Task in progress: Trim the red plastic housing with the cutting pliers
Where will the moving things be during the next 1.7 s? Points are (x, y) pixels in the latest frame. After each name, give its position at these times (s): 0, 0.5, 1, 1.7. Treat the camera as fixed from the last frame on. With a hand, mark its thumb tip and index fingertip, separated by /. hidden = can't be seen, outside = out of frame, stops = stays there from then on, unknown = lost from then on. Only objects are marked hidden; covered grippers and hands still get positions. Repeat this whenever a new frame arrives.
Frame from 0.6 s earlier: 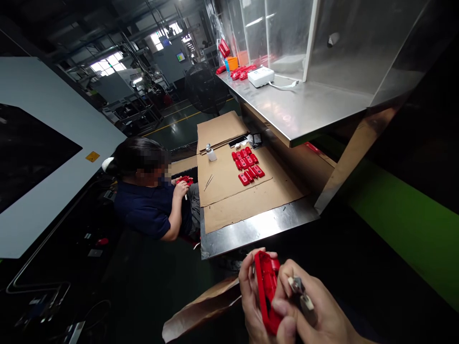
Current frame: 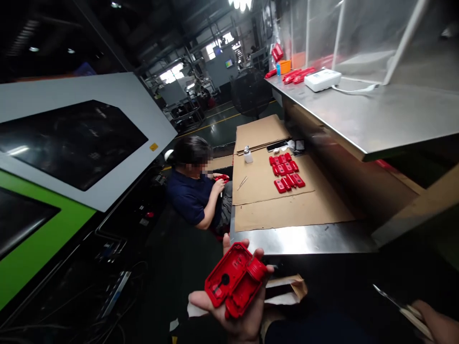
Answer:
red plastic housing: (235, 280) (234, 277) (236, 274) (255, 249)
cutting pliers with pale handles: (335, 256) (329, 236) (310, 221) (309, 222)
left hand: (190, 294)/(223, 240) (187, 298)/(221, 238) (187, 304)/(224, 238) (214, 252)/(245, 216)

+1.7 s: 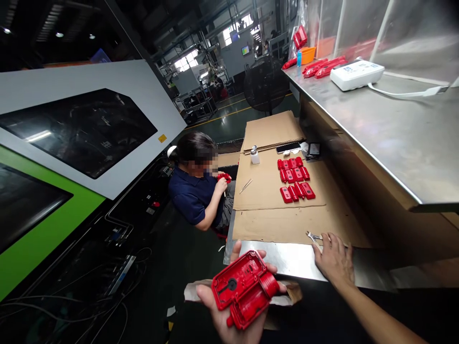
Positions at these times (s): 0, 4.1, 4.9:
red plastic housing: (245, 290) (249, 306) (256, 287)
left hand: (197, 284)/(238, 243) (192, 316)/(235, 251) (226, 276)/(252, 244)

